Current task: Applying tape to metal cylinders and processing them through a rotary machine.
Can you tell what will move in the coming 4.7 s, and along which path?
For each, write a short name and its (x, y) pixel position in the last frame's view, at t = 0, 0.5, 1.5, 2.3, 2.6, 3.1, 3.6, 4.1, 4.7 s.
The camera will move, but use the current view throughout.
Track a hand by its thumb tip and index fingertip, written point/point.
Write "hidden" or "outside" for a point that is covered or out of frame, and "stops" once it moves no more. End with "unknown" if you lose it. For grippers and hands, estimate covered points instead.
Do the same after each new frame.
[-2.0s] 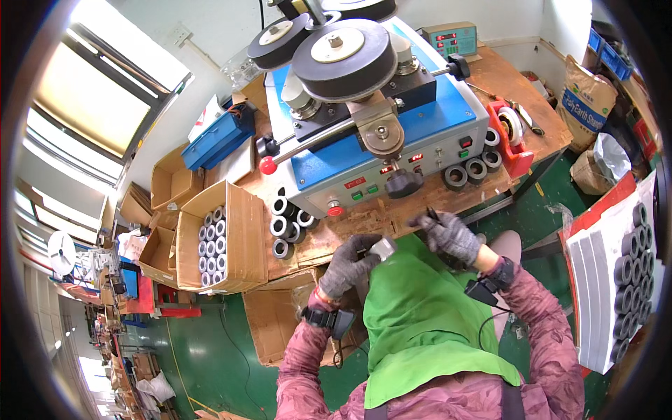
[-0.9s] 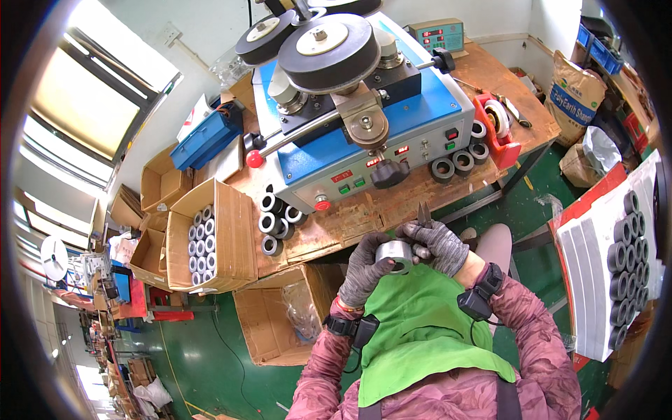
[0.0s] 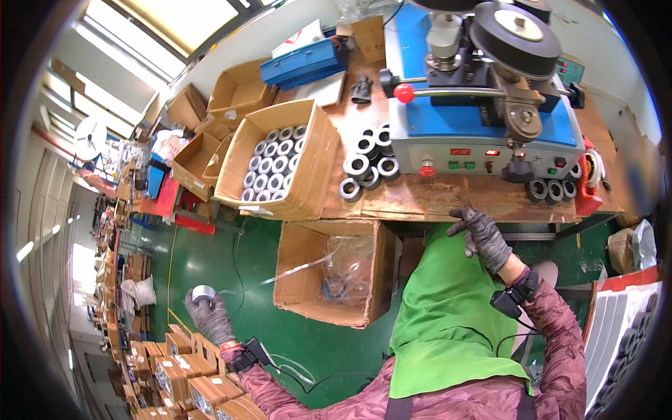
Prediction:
tape-wrapped metal cylinder: (203, 296) (340, 275) (339, 279) (430, 211) (432, 210) (431, 211) (429, 214) (441, 214) (480, 246)
small black snips: (465, 208) (365, 271) (452, 206) (487, 201) stops
left hand: (212, 295)/(196, 287) (333, 277)/(340, 272) (334, 279)/(338, 271) (435, 212)/(432, 209) (433, 210)/(432, 208) (432, 209)/(430, 207) (430, 213)/(432, 212) (441, 215)/(443, 211) (482, 256)/(482, 245)
right hand: (468, 211)/(453, 215) (369, 267)/(369, 281) (450, 212)/(455, 210) (596, 194)/(599, 195) (595, 192)/(599, 192) (592, 222)/(590, 217) (592, 207)/(585, 221) (561, 241)/(559, 242) (511, 260)/(515, 241)

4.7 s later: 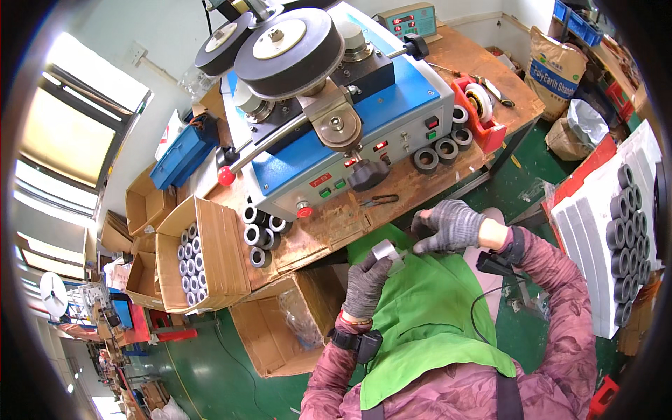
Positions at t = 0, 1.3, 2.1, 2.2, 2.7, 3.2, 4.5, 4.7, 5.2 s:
tape-wrapped metal cylinder: (385, 252) (427, 228) (419, 238) (418, 239) (411, 239) (403, 247) (413, 247) (412, 250) (369, 274)
left hand: (389, 262)/(389, 249) (441, 265)/(431, 252) (426, 253)/(415, 239) (428, 252)/(418, 239) (417, 249)/(410, 241) (409, 256)/(402, 248) (411, 264)/(404, 248) (410, 265)/(407, 243) (371, 290)/(372, 268)
right hand: (419, 250)/(420, 227) (432, 231)/(434, 219) (431, 233)/(421, 216) (431, 242)/(418, 221) (450, 229)/(448, 224) (493, 122)/(497, 112) (479, 203)/(477, 176) (425, 252)/(405, 223) (428, 254)/(414, 236)

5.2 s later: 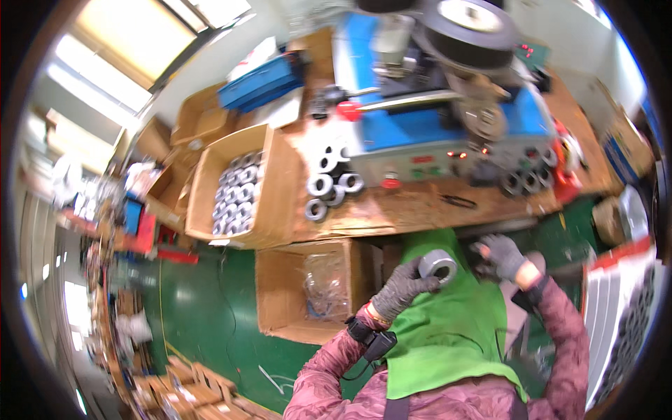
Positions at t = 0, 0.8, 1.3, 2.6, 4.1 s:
tape-wrapped metal cylinder: (437, 268) (221, 179) (259, 172) hidden hidden
left hand: (438, 283)/(438, 263) (229, 193)/(228, 182) (262, 178)/(264, 176) (312, 188)/(312, 182) (370, 117)/(369, 109)
right hand: (481, 271)/(476, 249) (559, 254)/(561, 247) (570, 247)/(571, 242) (534, 303)/(540, 304) (618, 331)/(627, 328)

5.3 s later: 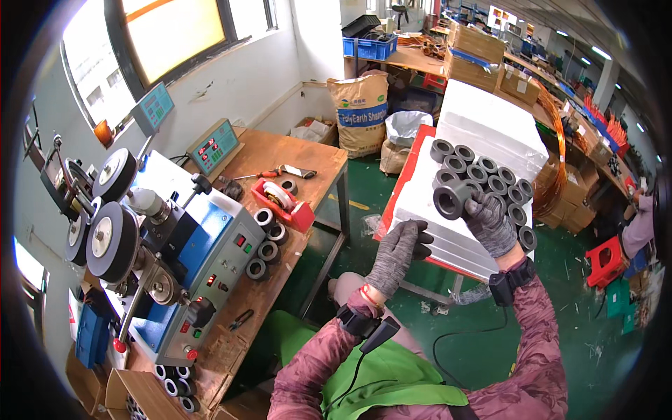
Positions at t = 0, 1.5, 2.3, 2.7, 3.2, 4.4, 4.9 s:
left hand: (409, 225)/(422, 228) (356, 310)/(362, 310) (331, 300)/(333, 299) (336, 336)/(342, 335) (318, 384)/(322, 378) outside outside
right hand: (463, 205)/(459, 196) (480, 231)/(518, 205) (489, 253)/(511, 219) (523, 182)/(522, 162) (446, 260)/(433, 238) (328, 275)/(332, 273) (330, 303)/(336, 301)

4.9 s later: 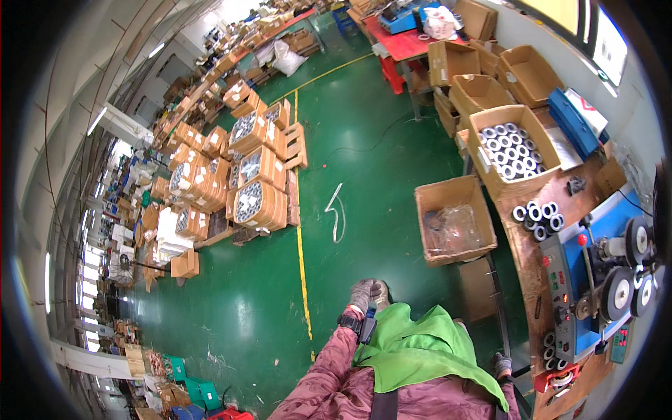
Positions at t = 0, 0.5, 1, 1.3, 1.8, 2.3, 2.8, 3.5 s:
long clear tape strip: (334, 210) (334, 210) (334, 210) (334, 210) (334, 210) (334, 211) (335, 168) (474, 164)
left hand: (371, 280)/(373, 280) (289, 276)/(293, 277) (303, 251)/(307, 254) (302, 236)/(305, 239) (307, 208)/(316, 216) (327, 212)/(333, 218) (325, 169)/(335, 175) (446, 110)/(465, 136)
right hand: (496, 352)/(494, 356) (453, 283)/(453, 287) (448, 303)/(448, 307) (449, 318)/(448, 324) (438, 321)/(435, 325) (420, 309)/(418, 314) (366, 355)/(362, 361) (347, 365)/(342, 363)

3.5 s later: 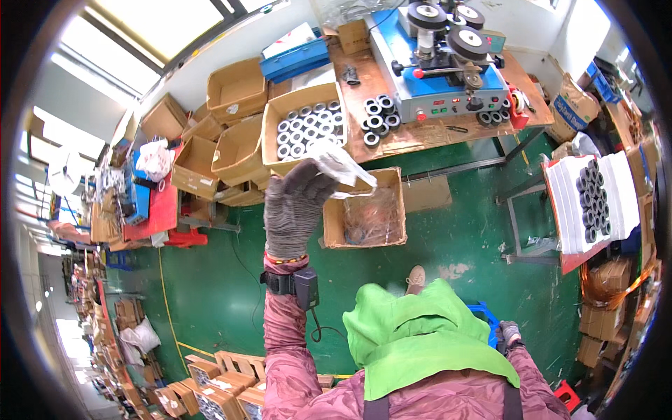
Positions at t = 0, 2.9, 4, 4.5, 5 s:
left hand: (272, 181)/(312, 167) (399, 182)/(396, 185) (458, 156)/(456, 161) (443, 157)/(442, 162) (426, 159)/(427, 163)
right hand: (499, 321)/(497, 326) (519, 266)/(517, 268) (512, 194)/(510, 196) (523, 165)/(521, 166) (527, 172)/(525, 175)

